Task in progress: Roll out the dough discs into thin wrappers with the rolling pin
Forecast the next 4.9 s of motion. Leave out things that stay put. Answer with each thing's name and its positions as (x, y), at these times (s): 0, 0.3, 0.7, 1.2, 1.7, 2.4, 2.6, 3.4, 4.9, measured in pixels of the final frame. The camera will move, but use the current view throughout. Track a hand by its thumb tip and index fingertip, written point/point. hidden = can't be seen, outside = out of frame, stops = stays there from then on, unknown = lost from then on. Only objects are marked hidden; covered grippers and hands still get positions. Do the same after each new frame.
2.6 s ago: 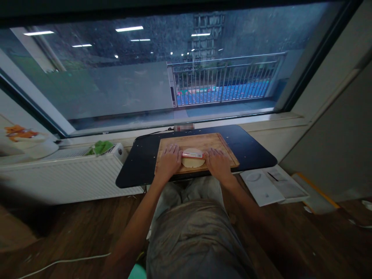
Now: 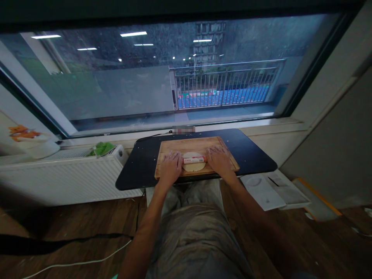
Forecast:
wooden rolling pin with red and white label: (194, 160) (196, 163) (195, 166) (194, 162) (196, 167) (196, 164) (195, 162) (196, 164) (194, 150)
left hand: (181, 158)/(181, 154) (181, 165)/(183, 160) (179, 170)/(183, 162) (180, 160)/(182, 157) (179, 172)/(184, 164) (180, 165)/(183, 159) (181, 162)/(183, 158) (181, 163)/(183, 159) (183, 146)/(181, 146)
right hand: (208, 151)/(208, 153) (211, 158)/(208, 154) (213, 163)/(209, 156) (210, 152)/(208, 154) (214, 165)/(211, 158) (211, 158)/(209, 153) (210, 155)/(208, 154) (211, 158)/(209, 153) unknown

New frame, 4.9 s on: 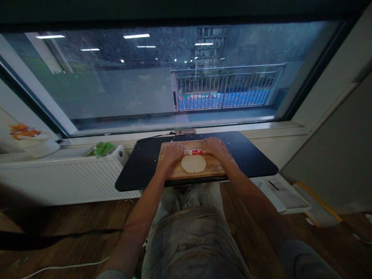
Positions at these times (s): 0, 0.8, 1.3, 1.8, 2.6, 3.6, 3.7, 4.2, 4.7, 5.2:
wooden rolling pin with red and white label: (194, 152) (196, 164) (196, 163) (194, 156) (195, 165) (195, 170) (195, 169) (195, 166) (195, 170) (195, 170)
left hand: (183, 148)/(181, 148) (181, 161)/(182, 160) (182, 159)/(182, 155) (182, 149)/(181, 152) (181, 164)/(182, 160) (178, 173)/(183, 166) (178, 171)/(182, 165) (180, 165)/(182, 161) (180, 172)/(182, 164) (182, 174)/(182, 164)

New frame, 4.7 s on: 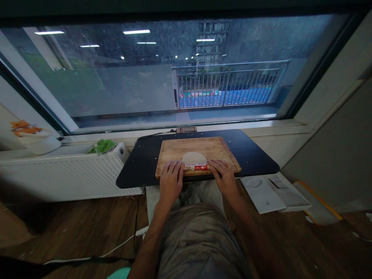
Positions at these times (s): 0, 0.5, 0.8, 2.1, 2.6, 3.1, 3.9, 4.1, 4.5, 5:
wooden rolling pin with red and white label: (196, 167) (196, 168) (196, 168) (196, 169) (196, 171) (196, 172) (196, 164) (195, 161) (195, 157) (196, 147)
left hand: (181, 169)/(182, 161) (183, 172)/(183, 162) (182, 171)/(183, 163) (181, 172)/(184, 166) (181, 173)/(183, 167) (181, 174)/(183, 168) (183, 165)/(183, 156) (182, 161)/(183, 155) (173, 157)/(171, 149) (198, 178)/(198, 155)
right hand: (211, 167)/(206, 161) (211, 167)/(206, 162) (211, 167)/(207, 163) (211, 170)/(207, 166) (212, 172)/(207, 167) (212, 173)/(207, 168) (210, 161)/(204, 158) (206, 159)/(203, 156) (205, 159)/(204, 154) (206, 153)/(206, 148)

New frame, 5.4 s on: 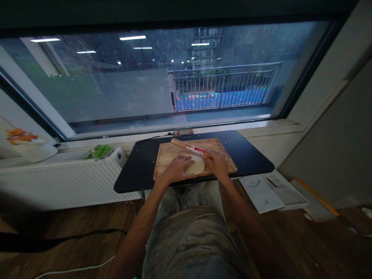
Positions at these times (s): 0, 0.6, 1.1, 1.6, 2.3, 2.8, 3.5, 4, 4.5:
wooden rolling pin with red and white label: (194, 149) (195, 148) (200, 142) (194, 146) (184, 151) (184, 150) (184, 151) (184, 151) (184, 155)
flat pale dough disc: (194, 164) (194, 160) (182, 159) stops
left hand: (195, 177)/(195, 163) (190, 164)/(191, 164) (182, 149)/(183, 147) (175, 150)/(175, 150) (175, 146)/(175, 143) (173, 145)/(173, 148) (172, 147)/(173, 147) (172, 146)/(172, 149) (172, 152)/(172, 157)
right hand: (203, 155)/(203, 150) (204, 154)/(204, 149) (209, 151)/(210, 146) (205, 152)/(204, 148) (194, 149)/(192, 148) (195, 146)/(194, 144) (195, 146)/(196, 147) (195, 146)/(195, 145) (196, 150)/(197, 152)

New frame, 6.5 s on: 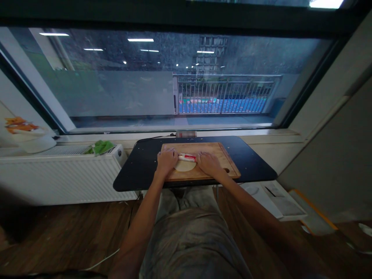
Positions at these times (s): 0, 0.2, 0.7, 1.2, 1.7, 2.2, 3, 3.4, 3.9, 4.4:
right hand: (198, 157)/(198, 158) (197, 155)/(197, 155) (193, 143)/(192, 142) (198, 152)/(197, 150) (199, 153)/(197, 150) (199, 149)/(197, 147) (198, 161)/(197, 156) (199, 151)/(197, 148) (200, 155)/(198, 153) (197, 163)/(198, 157)

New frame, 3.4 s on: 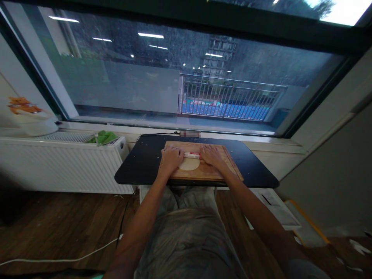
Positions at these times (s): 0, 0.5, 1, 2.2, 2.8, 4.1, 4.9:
right hand: (202, 152)/(199, 149) (202, 156)/(200, 154) (199, 163)/(200, 157) (202, 161)/(200, 156) (197, 165)/(200, 157) (197, 166)/(198, 157) (204, 154)/(201, 148)

